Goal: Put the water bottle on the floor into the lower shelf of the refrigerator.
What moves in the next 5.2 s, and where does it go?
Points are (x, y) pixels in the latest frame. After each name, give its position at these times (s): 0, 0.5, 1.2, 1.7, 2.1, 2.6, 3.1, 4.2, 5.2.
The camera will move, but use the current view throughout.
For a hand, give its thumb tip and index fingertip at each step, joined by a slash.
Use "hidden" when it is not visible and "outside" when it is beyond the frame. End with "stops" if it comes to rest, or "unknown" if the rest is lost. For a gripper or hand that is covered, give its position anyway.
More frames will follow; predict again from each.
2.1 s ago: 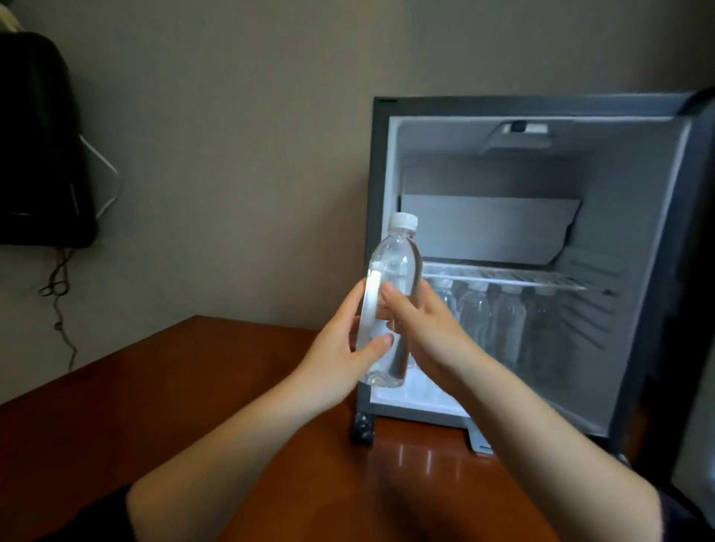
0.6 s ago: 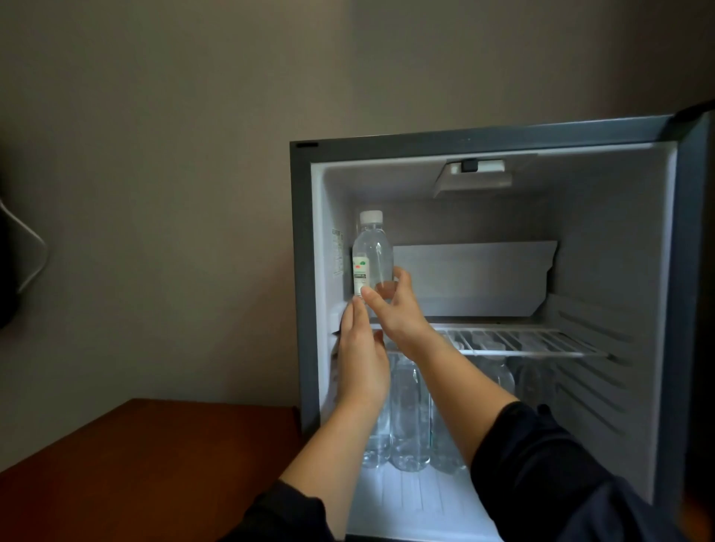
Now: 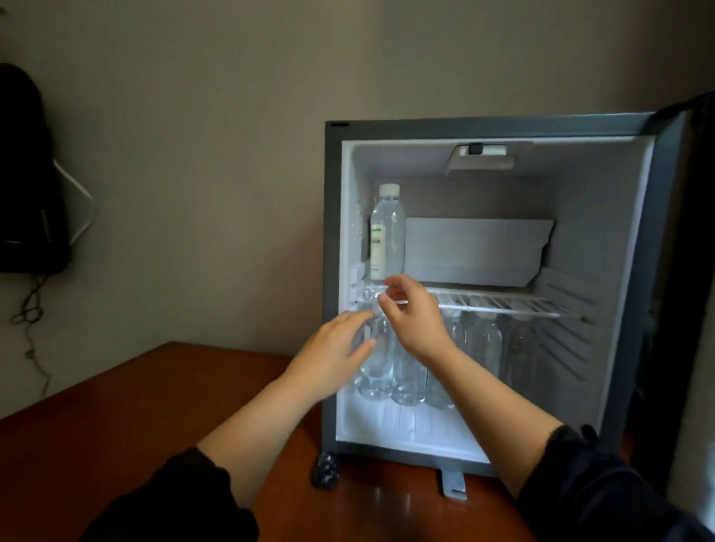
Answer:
clear water bottle with white and red label: hidden hidden outside outside outside outside outside outside (150, 474)
left hand: (375, 338)/(377, 310) (155, 503)/(161, 499) outside unknown
right hand: (381, 296)/(381, 284) (203, 462)/(198, 471) outside outside outside outside outside outside (145, 445)/(160, 407)

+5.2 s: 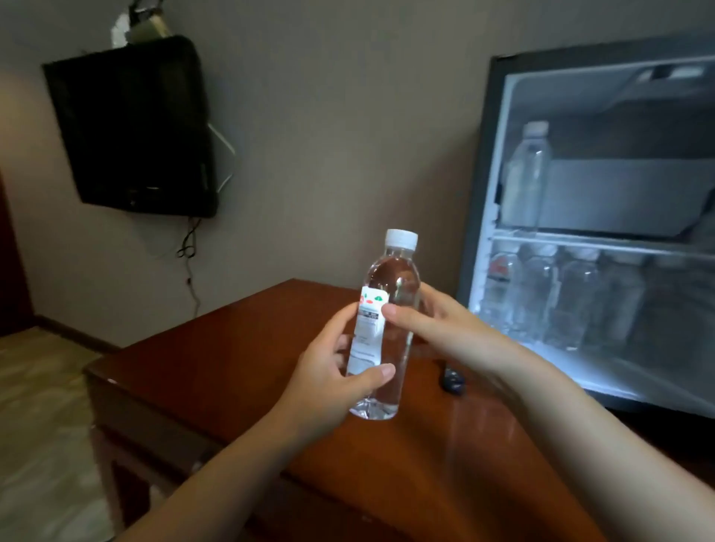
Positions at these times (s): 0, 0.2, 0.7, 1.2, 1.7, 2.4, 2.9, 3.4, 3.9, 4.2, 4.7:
clear water bottle with white and red label: (383, 327) (450, 287) (586, 191) (602, 173) (571, 176) stops
left hand: (391, 363)/(376, 309) (454, 325)/(447, 266) (577, 234)/(570, 193) (592, 244)/(570, 191) (567, 252)/(552, 209) (546, 261)/(542, 227) (450, 324)/(446, 315) (254, 431)/(249, 419) outside outside outside
right hand: (377, 308)/(373, 290) (440, 290)/(436, 268) (564, 205)/(574, 184) (580, 180)/(597, 164) (555, 192)/(575, 175) (565, 224)/(575, 206) (477, 319)/(474, 321) (273, 417)/(272, 419) outside outside outside

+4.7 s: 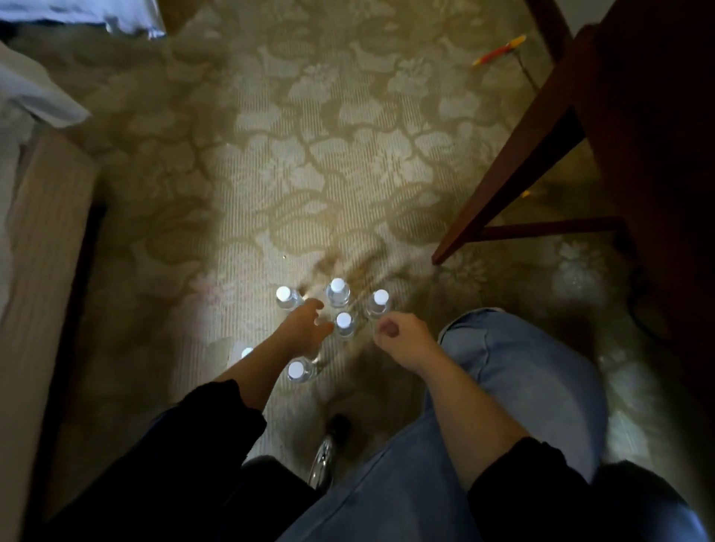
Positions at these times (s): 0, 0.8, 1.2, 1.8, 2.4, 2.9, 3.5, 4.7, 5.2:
clear water bottle with white cap: (344, 326) (352, 321) (350, 317) (376, 289) hidden hidden hidden hidden hidden
left hand: (333, 325)/(321, 307) (355, 326)/(349, 315) (355, 324)/(353, 311) (403, 260)/(403, 236) unknown
right hand: (377, 337)/(375, 337) (374, 303)/(375, 297) (387, 310)/(383, 299) (385, 311)/(411, 246) unknown

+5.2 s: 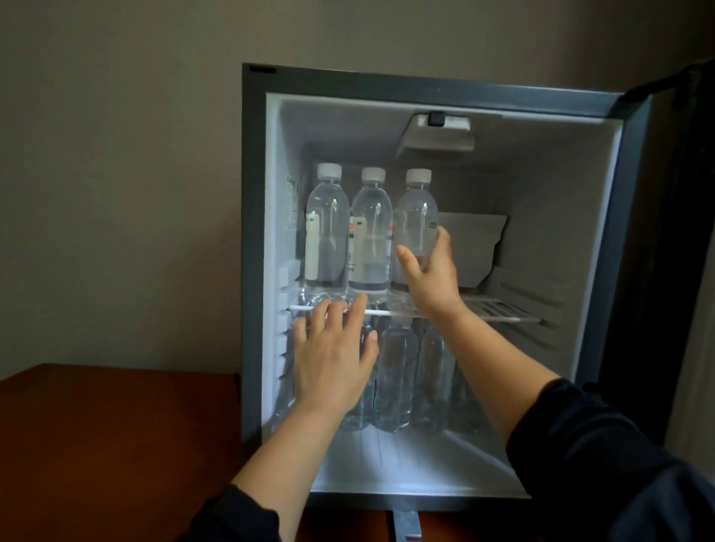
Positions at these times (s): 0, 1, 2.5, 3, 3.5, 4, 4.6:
left hand: (370, 331)/(357, 301) (342, 417)/(342, 404) unknown
right hand: (395, 244)/(432, 221) (361, 370)/(358, 352) unknown

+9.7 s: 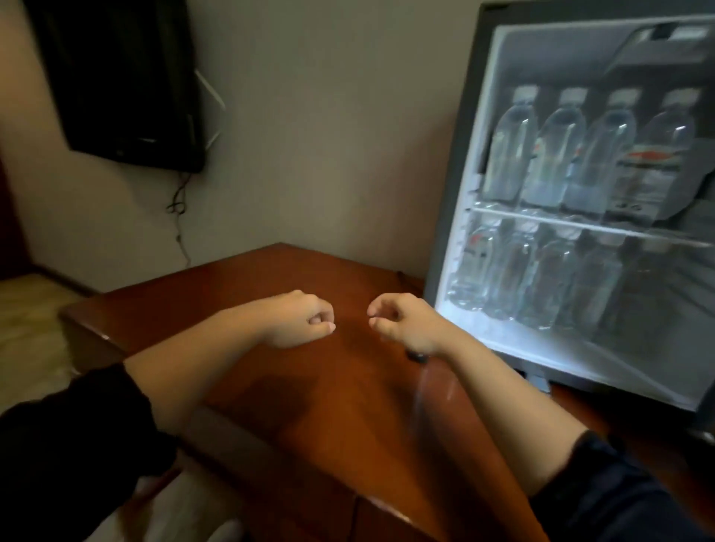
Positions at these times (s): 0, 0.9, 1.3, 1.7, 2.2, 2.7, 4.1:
clear water bottle with white cap: hidden outside outside outside outside outside (92, 435)
left hand: (338, 324)/(335, 332) outside outside outside outside outside (89, 360)/(113, 323)
right hand: (369, 321)/(368, 319) outside outside outside outside outside (72, 445)/(99, 385)

